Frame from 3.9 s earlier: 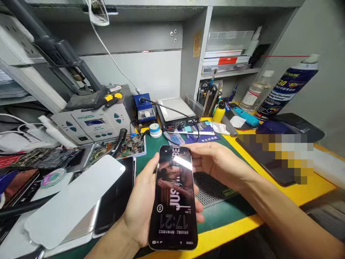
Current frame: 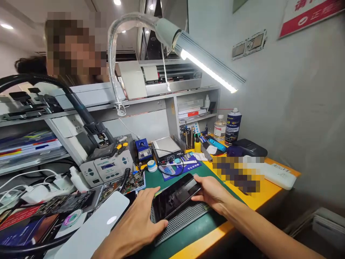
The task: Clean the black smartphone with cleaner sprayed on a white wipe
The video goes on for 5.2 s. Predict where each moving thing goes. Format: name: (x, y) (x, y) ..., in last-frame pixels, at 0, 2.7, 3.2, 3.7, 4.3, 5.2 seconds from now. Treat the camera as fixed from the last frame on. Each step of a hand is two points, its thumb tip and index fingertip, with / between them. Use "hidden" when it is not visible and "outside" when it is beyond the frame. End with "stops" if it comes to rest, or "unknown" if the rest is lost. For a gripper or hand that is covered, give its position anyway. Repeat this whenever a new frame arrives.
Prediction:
black smartphone: (176, 196) (180, 202) stops
dark blue cleaner spray can: (233, 127) (233, 127) (231, 128) (271, 126) (237, 209) (214, 208)
right hand: (191, 175)/(189, 181) (238, 121)/(242, 116) (227, 117)/(229, 113) (254, 106)/(265, 89) (233, 212)/(213, 176) (218, 223)/(197, 189)

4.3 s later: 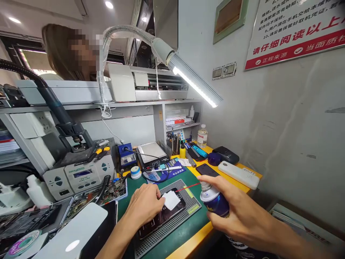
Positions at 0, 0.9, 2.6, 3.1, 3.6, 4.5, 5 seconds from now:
dark blue cleaner spray can: (217, 207) (197, 209) (225, 135) (211, 135) (211, 136) (206, 137) (206, 137)
white wipe: (171, 200) (171, 198) hidden (167, 199) (165, 200) (156, 207) (164, 208)
left hand: (163, 196)/(157, 198) (164, 198)/(165, 206) unknown
right hand: (213, 211)/(197, 178) (201, 223)/(182, 193) (224, 114)/(232, 106) (208, 122)/(208, 119) (211, 122)/(212, 119) (159, 237)/(152, 209) (169, 206)/(166, 210)

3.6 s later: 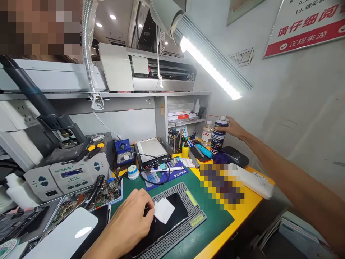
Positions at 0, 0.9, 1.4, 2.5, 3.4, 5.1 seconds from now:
black smartphone: (161, 222) (150, 230) (148, 228) (149, 225) (152, 225) hidden
white wipe: (163, 210) (153, 221) (162, 222) (174, 225) (174, 212) (176, 202)
left hand: (151, 204)/(152, 211) (132, 250)/(137, 210) (132, 250)/(135, 211) (132, 248)/(135, 209) (131, 251)/(133, 211) unknown
right hand: (220, 118)/(221, 115) outside/(148, 221) (169, 220)/(165, 223) (174, 212)/(173, 218) (182, 236)/(172, 208) (176, 222)/(172, 203)

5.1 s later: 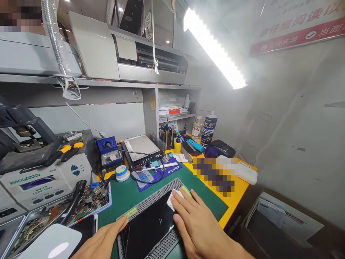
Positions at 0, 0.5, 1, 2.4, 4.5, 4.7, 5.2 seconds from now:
black smartphone: hidden hidden (149, 230) (152, 226) (151, 227) (142, 230) (159, 214)
white wipe: (174, 199) (166, 195) (166, 196) (162, 228) (163, 193) (139, 210) (150, 230)
right hand: (176, 220)/(169, 201) (161, 222)/(158, 197) (162, 216)/(159, 194) outside/(152, 233) (166, 209)/(157, 197) (144, 235)/(130, 215) outside/(148, 234)

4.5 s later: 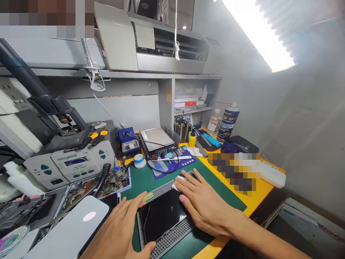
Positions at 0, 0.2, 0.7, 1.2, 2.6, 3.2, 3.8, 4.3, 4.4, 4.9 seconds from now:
black smartphone: (166, 212) (159, 213) (175, 202) (187, 195) (170, 202) (174, 187) (199, 222) (197, 213) (203, 215) (198, 213)
white wipe: (178, 183) (155, 195) (166, 214) (203, 196) (190, 210) (198, 197) (198, 221) (214, 221) (201, 193) (187, 182)
left hand: (143, 233)/(145, 195) (145, 230)/(145, 190) (156, 223)/(141, 187) (169, 195)/(147, 173) (149, 175)/(142, 171) (158, 176)/(153, 170) (183, 200)/(177, 177) (216, 235)/(189, 178) (216, 241)/(196, 181) (209, 234)/(194, 173)
right hand: (180, 198)/(172, 186) (160, 218)/(147, 199) (170, 246)/(163, 217) (207, 208)/(198, 196) (204, 229)/(190, 212) (211, 208)/(202, 201) outside/(195, 222) outside/(202, 213) (245, 223)/(192, 198) (215, 181)/(179, 174)

